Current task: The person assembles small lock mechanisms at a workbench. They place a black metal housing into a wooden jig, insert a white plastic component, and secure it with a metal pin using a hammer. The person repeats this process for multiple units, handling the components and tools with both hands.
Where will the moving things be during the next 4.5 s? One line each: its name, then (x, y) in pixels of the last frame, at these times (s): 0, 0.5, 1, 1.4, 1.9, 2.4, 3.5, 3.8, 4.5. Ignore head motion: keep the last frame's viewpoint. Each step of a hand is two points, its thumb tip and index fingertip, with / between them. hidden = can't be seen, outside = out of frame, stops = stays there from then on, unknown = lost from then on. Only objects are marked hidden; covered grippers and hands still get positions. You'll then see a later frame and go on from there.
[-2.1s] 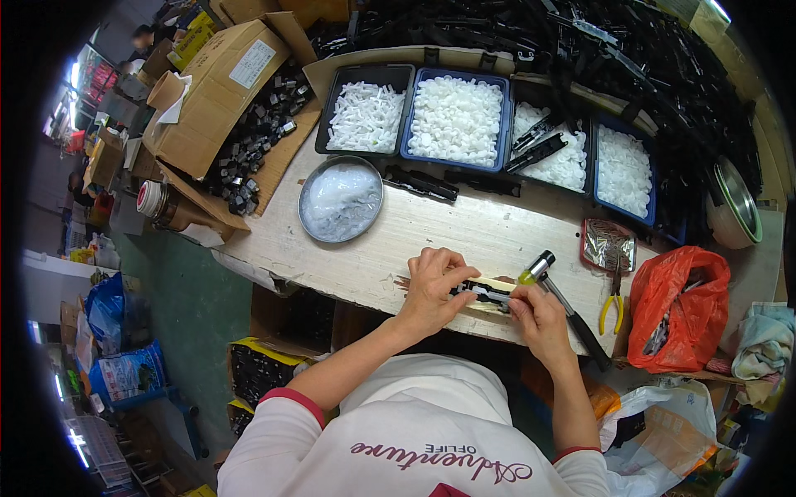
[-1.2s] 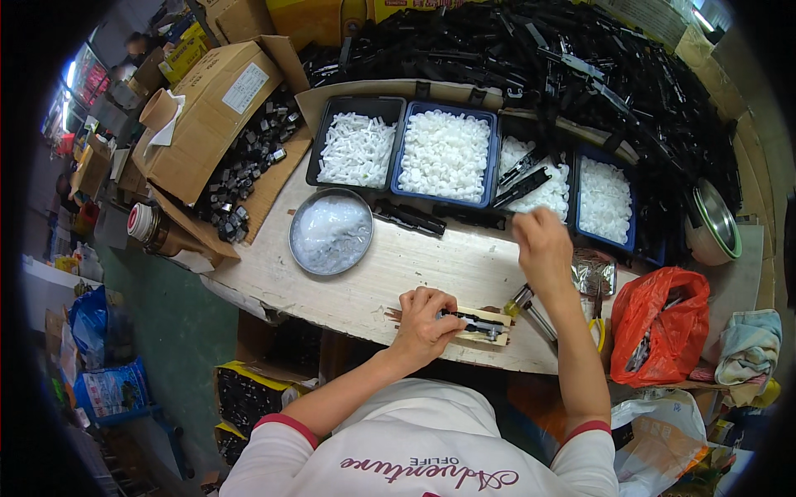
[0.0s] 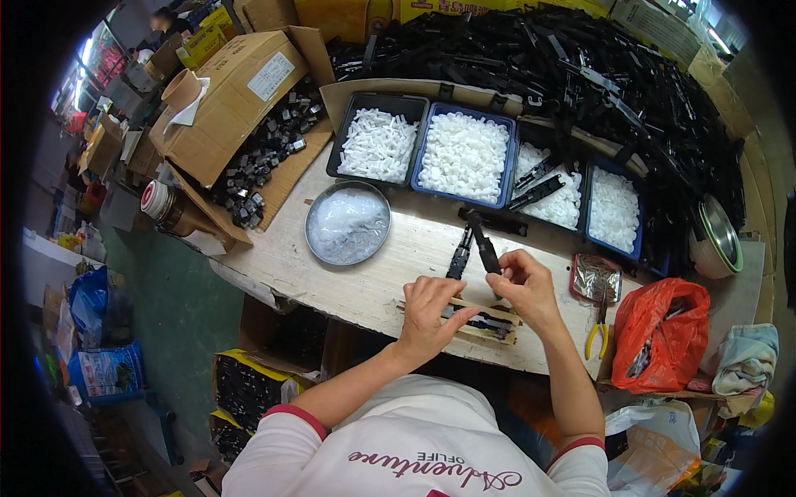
hammer with yellow tip: (553, 329) (553, 329) (553, 329) (553, 329) (546, 336) (535, 351) (543, 324) (554, 334) (554, 334)
yellow-handled pliers: (599, 326) (599, 326) (599, 326) (599, 326) (599, 326) (599, 326) (599, 326) (599, 326) (494, 339)
black lock cover plate: (485, 248) (475, 310) (461, 315) (463, 315) (482, 320) (482, 317) (474, 320) (490, 316) (444, 314)
black metal lock housing: (479, 322) (473, 319) hidden hidden hidden hidden hidden (482, 321) (441, 316)
left hand: (473, 314)/(467, 291) (458, 313)/(470, 298) (437, 324)/(452, 304) (433, 323)/(451, 297) (441, 323)/(477, 324) (445, 323)/(476, 324) (444, 332)/(456, 285) (474, 326)/(494, 298) (460, 317)/(465, 302)
right hand: (489, 277)/(500, 270) (482, 319)/(479, 293) (465, 329)/(471, 308) (471, 329)/(479, 302) (536, 337)/(541, 323) (514, 344)/(523, 343) (519, 308)/(525, 300) (574, 324)/(584, 315) (483, 351)/(493, 343)

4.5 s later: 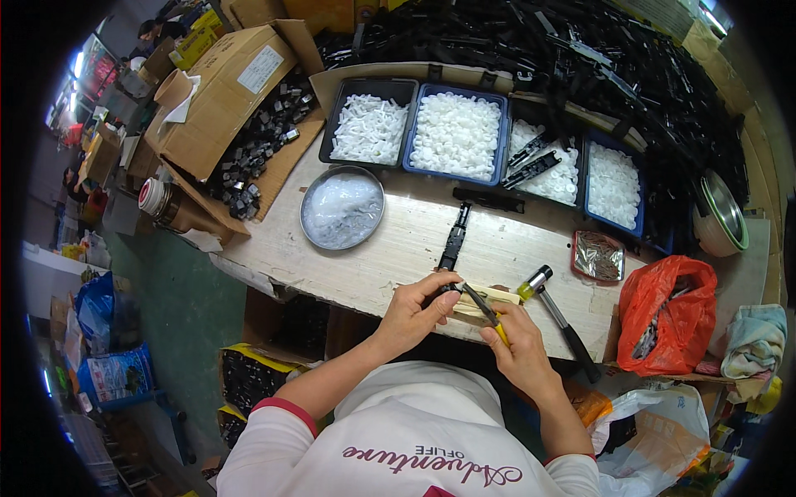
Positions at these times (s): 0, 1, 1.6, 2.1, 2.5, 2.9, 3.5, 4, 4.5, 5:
yellow-handled pliers: (491, 318) (581, 297) (600, 299) stops
black metal lock housing: (531, 170) (531, 170) (531, 170) (538, 159) (567, 195) (529, 240) (498, 261) (450, 293) (466, 298) (474, 297)
small metal latch block: hidden hidden hidden hidden (250, 219) (298, 242) (412, 276) (419, 283) (444, 293) (443, 291)
left hand: (456, 296)/(462, 281) (307, 325)/(300, 304) (268, 225)/(259, 217) (264, 209)/(254, 209) (265, 222)/(259, 220) (293, 240)/(296, 231) (403, 271)/(411, 265) (412, 281)/(418, 274) (444, 287)/(443, 281) (443, 273)/(444, 272)
right hand: (482, 332)/(492, 324) (576, 299)/(584, 301) (543, 193)/(544, 183) (535, 162)/(557, 156) (588, 207)/(585, 200) (548, 224)/(555, 214) (494, 254)/(491, 252) (446, 287)/(449, 283) (477, 278)/(476, 274) (537, 265)/(540, 260)

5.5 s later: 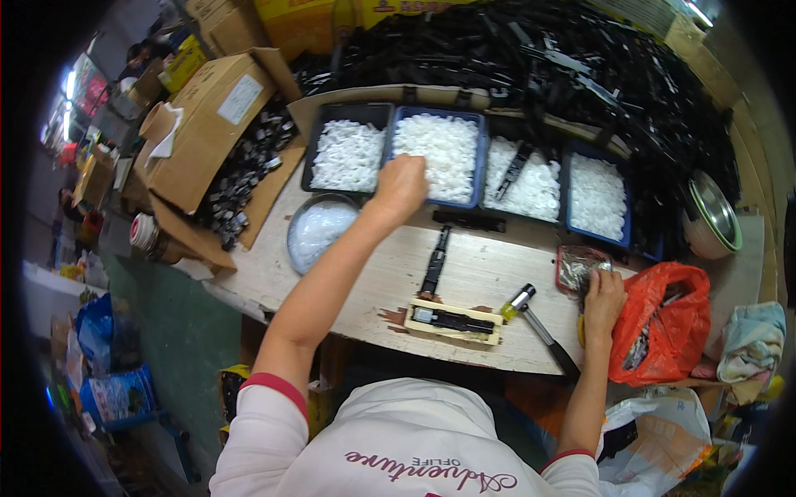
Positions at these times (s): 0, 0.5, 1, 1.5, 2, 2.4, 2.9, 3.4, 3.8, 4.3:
small white plastic wheel: hidden (428, 177) (448, 274) (453, 302) (454, 313) (455, 306) (450, 306) (440, 310) (437, 314) (434, 320)
left hand: (419, 179)/(414, 179) (428, 181)/(432, 182) (444, 279)/(449, 270) (451, 308)/(455, 294) (449, 320)/(456, 297) (443, 317)/(450, 299) (444, 317)/(447, 296) (433, 319)/(438, 305) (470, 280)/(469, 269) (518, 196)/(519, 194)
right hand: (593, 276)/(596, 275) (588, 283)/(593, 281) (569, 261)/(569, 257) (546, 279)/(547, 278) (462, 310)/(465, 309) (458, 308)/(460, 305) (455, 309)/(458, 306) (453, 319)/(443, 311) (574, 268)/(577, 262) (576, 273)/(576, 269)

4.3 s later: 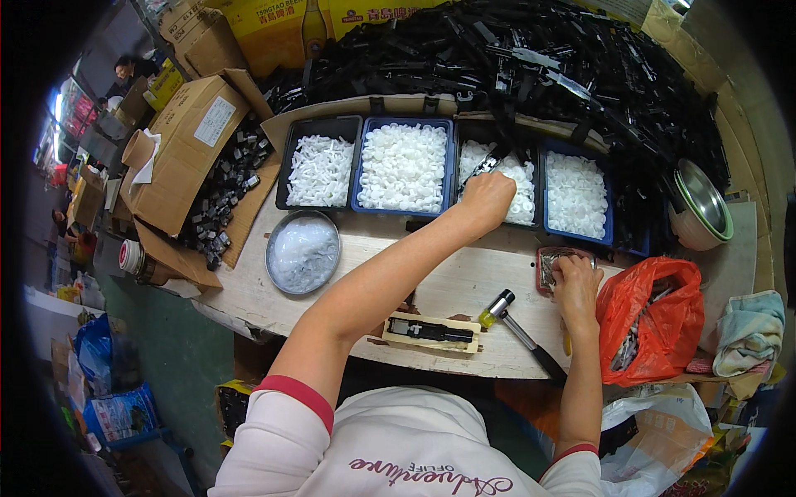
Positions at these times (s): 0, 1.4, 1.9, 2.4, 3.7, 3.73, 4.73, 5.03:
small white plastic piece: hidden hidden hidden hidden (544, 233) (535, 245) (446, 316) (451, 321)
left hand: (494, 199)/(494, 197) (424, 324)/(432, 318) (416, 338)/(423, 319) (423, 340)/(426, 324) (552, 243)/(549, 241) (541, 252)/(541, 249) (443, 319)/(444, 314) (422, 323)/(422, 314)
right hand: (558, 273)/(558, 269) (446, 322)/(444, 317) (438, 338)/(435, 331) (448, 337)/(443, 329) (561, 271)/(560, 268) (557, 273)/(556, 272) (456, 325)/(457, 318) (455, 333)/(456, 327)

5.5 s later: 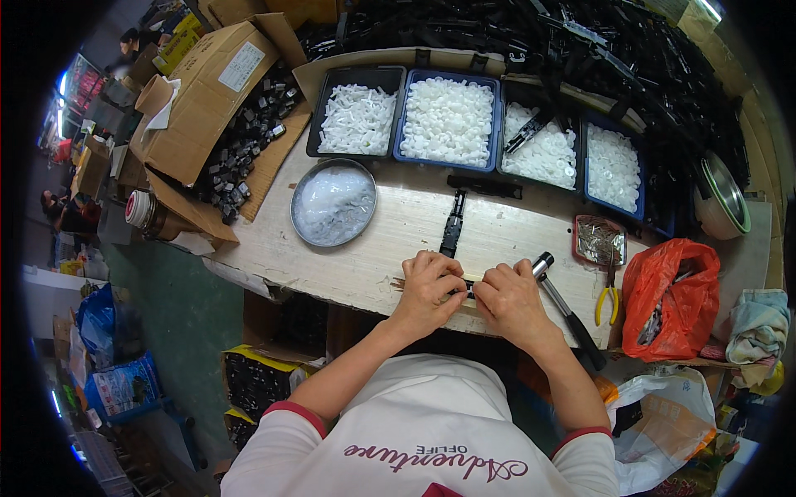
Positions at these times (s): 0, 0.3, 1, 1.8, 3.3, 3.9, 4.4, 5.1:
black metal lock housing: (470, 290) (471, 289) (476, 291) (465, 290) (465, 290) (465, 290) (486, 291) (486, 293)
white plastic rod: hidden hidden hidden (366, 102) (401, 241) (444, 276) (491, 291) (487, 290)
flat silver metal strip: hidden hidden hidden (679, 280) (488, 264) (462, 276) (507, 292) (496, 293)
left hand: (461, 297)/(460, 292) (462, 295)/(462, 291) (467, 297)/(469, 285) (377, 118)/(371, 105) (411, 235)/(415, 229) (446, 260)/(449, 258) (468, 297)/(472, 273) (470, 297)/(473, 287)
right hand: (480, 298)/(481, 295) (482, 297)/(482, 294) (657, 287)/(670, 276) (677, 287)/(676, 285) (495, 275)/(495, 262) (482, 290)/(475, 284) (516, 305)/(520, 291) (505, 300)/(505, 290)

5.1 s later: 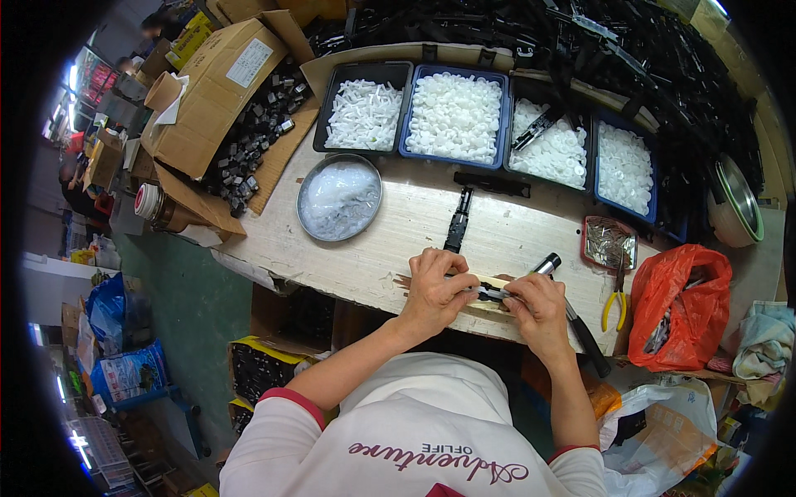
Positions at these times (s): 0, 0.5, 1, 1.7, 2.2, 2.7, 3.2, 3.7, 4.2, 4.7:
hammer with yellow tip: (568, 307) (568, 307) (568, 307) (568, 307) (568, 307) (568, 307) (568, 307) (564, 328) (535, 325) (511, 286)
black lock cover plate: (459, 221) (459, 221) (459, 221) (448, 233) (501, 270) (455, 283) (475, 291) (479, 290) (479, 290) (466, 289)
black metal lock housing: (489, 293) (487, 291) (486, 292) (484, 293) (466, 288) (451, 291) hidden hidden hidden hidden
wooden jig: (488, 307) (488, 307) (488, 307) (488, 307) (459, 298) (443, 295) (475, 305) stops
white plastic rod: (486, 291) (484, 292) (478, 290) (468, 290) (468, 290) hidden hidden hidden hidden hidden
left hand: (474, 297)/(476, 286) (469, 299)/(474, 294) (468, 301)/(475, 296) (464, 300)/(476, 296) (448, 300)/(449, 270) (427, 296)/(426, 268) (442, 297)/(474, 288) (439, 295)/(477, 295) (441, 292)/(477, 279) (442, 291)/(447, 250)
right hand: (509, 301)/(510, 291) (514, 314)/(508, 303) (521, 315)/(512, 303) (469, 236)/(454, 225) (499, 287)/(506, 256) (464, 298)/(462, 276) (544, 297)/(559, 272) (542, 319)/(545, 301) (521, 315)/(533, 316) (489, 270)/(500, 273)

